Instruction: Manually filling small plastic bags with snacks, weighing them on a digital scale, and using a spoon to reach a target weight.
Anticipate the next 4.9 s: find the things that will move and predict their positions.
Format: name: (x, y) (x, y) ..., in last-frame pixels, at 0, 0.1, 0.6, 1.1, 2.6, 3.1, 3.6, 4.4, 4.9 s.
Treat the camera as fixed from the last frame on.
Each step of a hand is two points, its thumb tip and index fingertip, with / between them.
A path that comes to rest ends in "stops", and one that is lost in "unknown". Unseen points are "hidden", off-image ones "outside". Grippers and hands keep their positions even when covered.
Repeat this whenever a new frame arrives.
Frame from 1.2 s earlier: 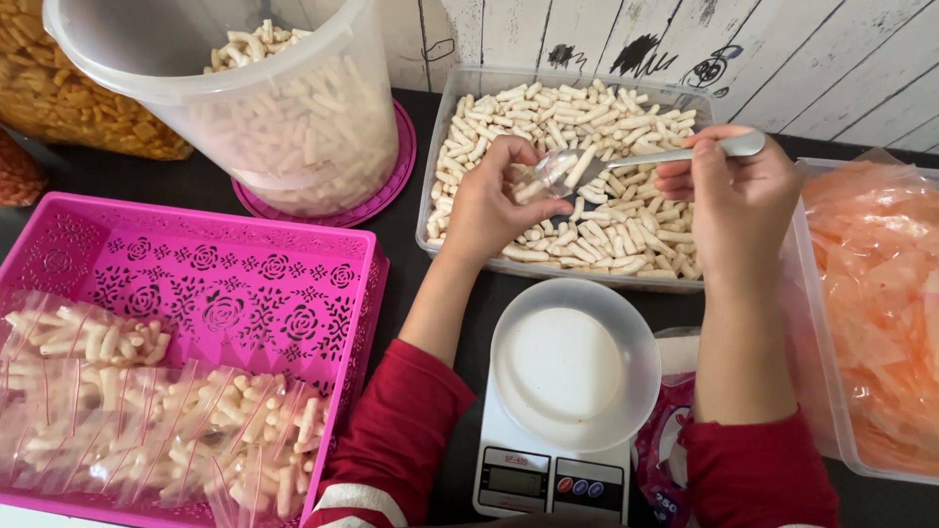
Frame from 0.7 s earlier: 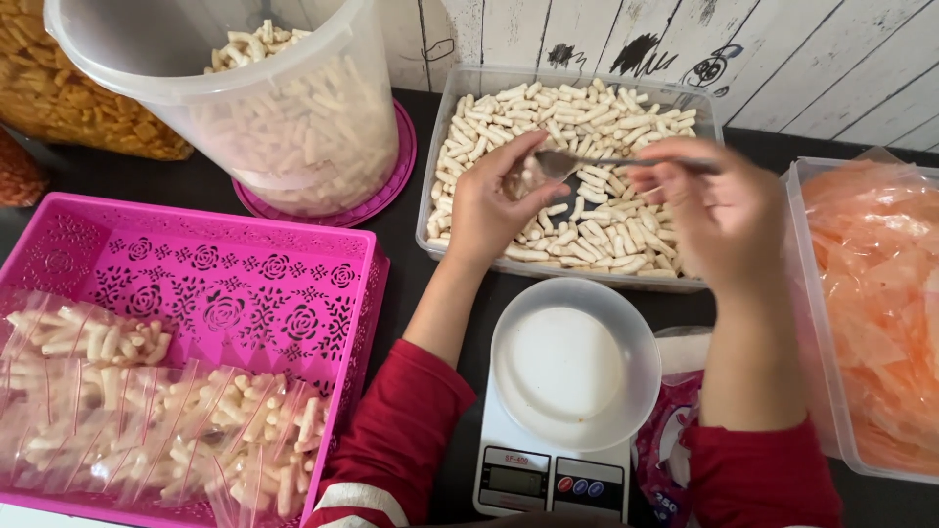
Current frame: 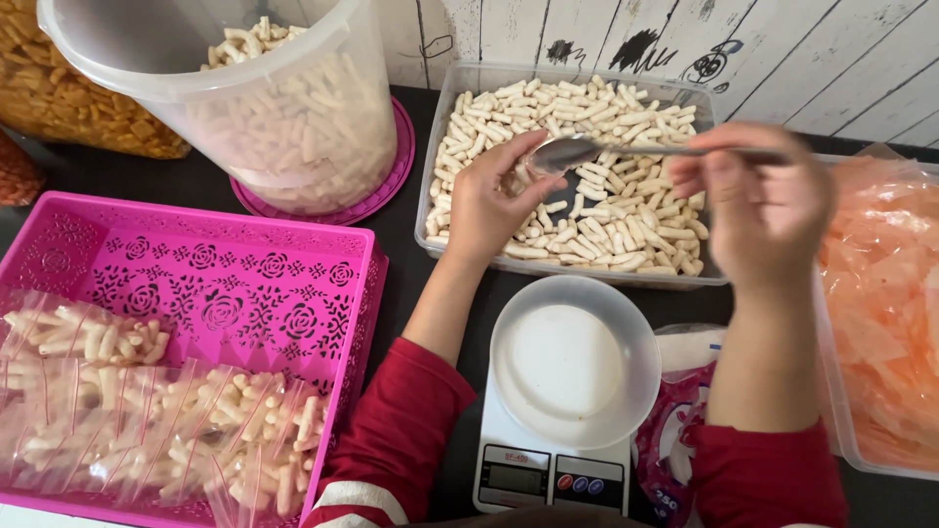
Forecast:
metal spoon: (648, 150) (619, 163) (675, 125) (593, 180) (626, 166) (687, 135) (587, 223) (585, 253) (585, 253)
small clear zip bag of snacks: (521, 175) (520, 175) (517, 155) (508, 156) (530, 181) (527, 158) (511, 176) (561, 185) (578, 212)
left hand: (561, 187)/(539, 134) (558, 183)/(542, 136) (542, 169)/(520, 126) (541, 162)/(509, 122) (560, 185)/(558, 133) (532, 163)/(531, 122) (499, 134)/(524, 118) (575, 173)/(573, 150) (609, 230)/(588, 181)
right hand: (715, 155)/(697, 148) (663, 168)/(650, 162) (747, 123)/(732, 121) (630, 174)/(619, 172) (668, 170)/(653, 164) (759, 129)/(733, 128) (602, 242)/(581, 232) (598, 185)/(599, 156) (608, 181)/(605, 169)

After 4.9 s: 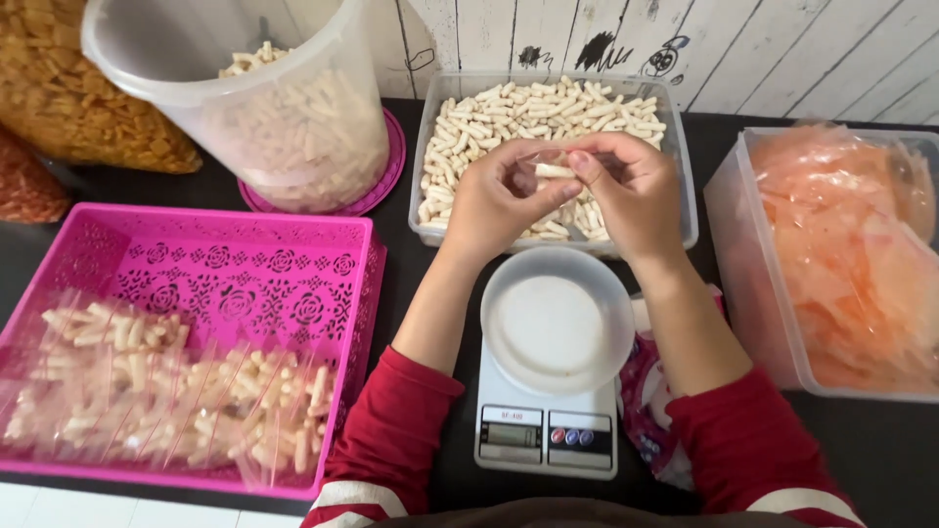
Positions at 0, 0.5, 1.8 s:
small clear zip bag of snacks: (549, 179) (569, 261) (558, 281)
left hand: (577, 192)/(556, 153) (546, 231)/(555, 223) (500, 235)/(488, 210)
right hand: (572, 149)/(569, 140) (612, 226)/(600, 220) (659, 251)/(653, 224)

